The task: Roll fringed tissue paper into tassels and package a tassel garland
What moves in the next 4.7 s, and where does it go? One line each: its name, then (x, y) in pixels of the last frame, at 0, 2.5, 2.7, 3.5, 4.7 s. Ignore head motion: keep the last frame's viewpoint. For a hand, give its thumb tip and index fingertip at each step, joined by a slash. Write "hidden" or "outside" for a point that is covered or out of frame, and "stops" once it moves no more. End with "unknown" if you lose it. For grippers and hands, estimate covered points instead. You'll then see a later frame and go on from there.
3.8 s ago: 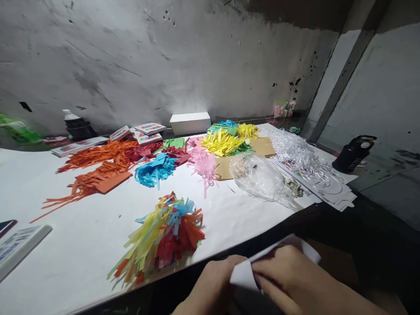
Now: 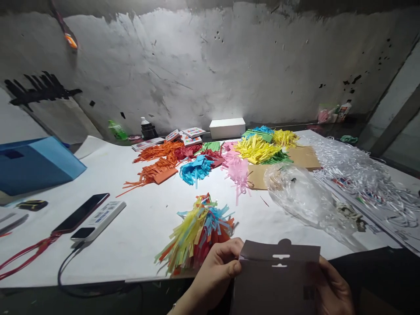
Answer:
white printed garland packaging box: (276, 282) (273, 281) (273, 287) (268, 297) outside
left hand: (242, 265)/(246, 270) (243, 257)/(238, 272) (235, 254)/(240, 260) (246, 275)/(259, 268) (255, 261)/(260, 253)

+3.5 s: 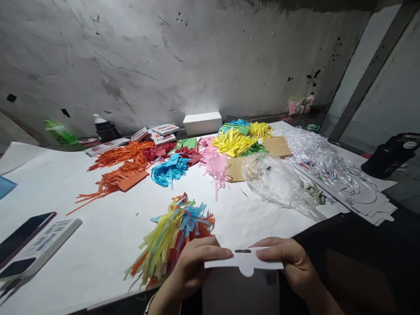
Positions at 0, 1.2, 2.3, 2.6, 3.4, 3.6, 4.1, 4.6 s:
white printed garland packaging box: (241, 284) (248, 303) (247, 306) (248, 307) (248, 300) (250, 299) (250, 298) (252, 303)
left hand: (220, 269)/(233, 260) (231, 254)/(238, 244) (240, 256)/(242, 251) (241, 256)/(241, 261) (225, 247)/(233, 260) (227, 247)/(233, 263) (225, 248)/(228, 271) (225, 267)/(231, 281)
right hand: (267, 261)/(259, 260) (257, 265)/(257, 262) (259, 263)/(255, 260) (261, 276)/(258, 267) (270, 260)/(276, 282) (276, 258)/(274, 283) (278, 266)/(264, 275) (284, 269)/(268, 275)

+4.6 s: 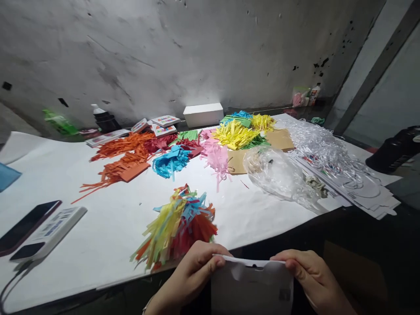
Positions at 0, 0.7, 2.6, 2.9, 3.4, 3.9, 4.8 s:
white printed garland packaging box: (252, 288) (246, 279) hidden hidden hidden hidden (230, 219)
brown kraft paper sheet: (240, 162) (240, 162) (240, 162) (240, 162) (244, 164) (246, 177) (237, 203)
left hand: (226, 255)/(232, 268) (227, 246)/(230, 264) unknown
right hand: (284, 258)/(268, 263) (276, 254)/(268, 265) (263, 196)/(246, 197) (231, 162)/(233, 159) (249, 146)/(251, 146) (265, 155)/(269, 143) (229, 191)/(223, 190)

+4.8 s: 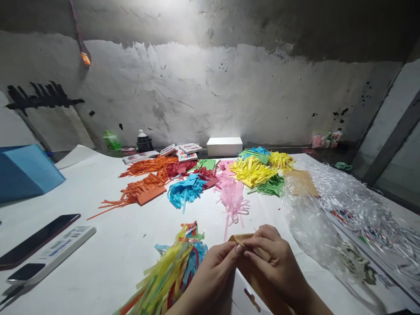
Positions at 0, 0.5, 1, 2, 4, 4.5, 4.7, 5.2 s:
white printed garland packaging box: (246, 299) (245, 301) (250, 293) outside hidden (100, 307) (101, 301) (105, 280)
brown kraft paper sheet: (256, 271) (254, 271) (263, 264) (242, 282) (242, 282) (239, 291) (248, 283) (279, 261)
left hand: (247, 245)/(258, 253) (242, 244)/(243, 264) (241, 234)/(242, 253) (232, 297)/(237, 299) outside/(141, 264) (65, 300)/(51, 289) unknown
right hand: (247, 249)/(240, 247) (250, 256)/(242, 253) (276, 253)/(272, 249) outside unknown

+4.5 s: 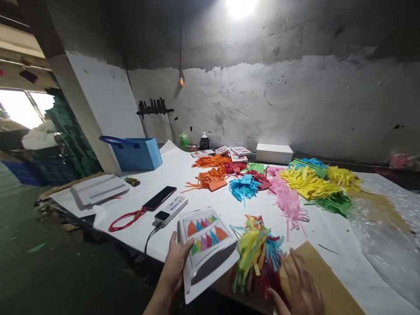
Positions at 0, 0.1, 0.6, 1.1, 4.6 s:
white printed garland packaging box: (207, 248) (207, 244) (206, 233) (211, 231) outside
multicolored tissue tassel bundle: (256, 252) (256, 252) (256, 252) (269, 256) hidden
brown kraft paper sheet: (318, 282) (328, 281) (361, 276) stops

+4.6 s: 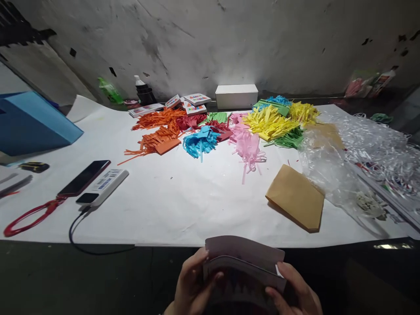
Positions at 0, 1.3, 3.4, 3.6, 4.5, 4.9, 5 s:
white printed garland packaging box: (244, 276) (255, 281) (236, 296) (244, 291) (263, 287) hidden hidden
left hand: (214, 272)/(205, 253) (233, 272)/(247, 260) (253, 305)/(226, 240) (242, 284)/(227, 239) (244, 275)/(253, 270) unknown
right hand: (275, 287)/(278, 270) (283, 282)/(267, 265) unknown

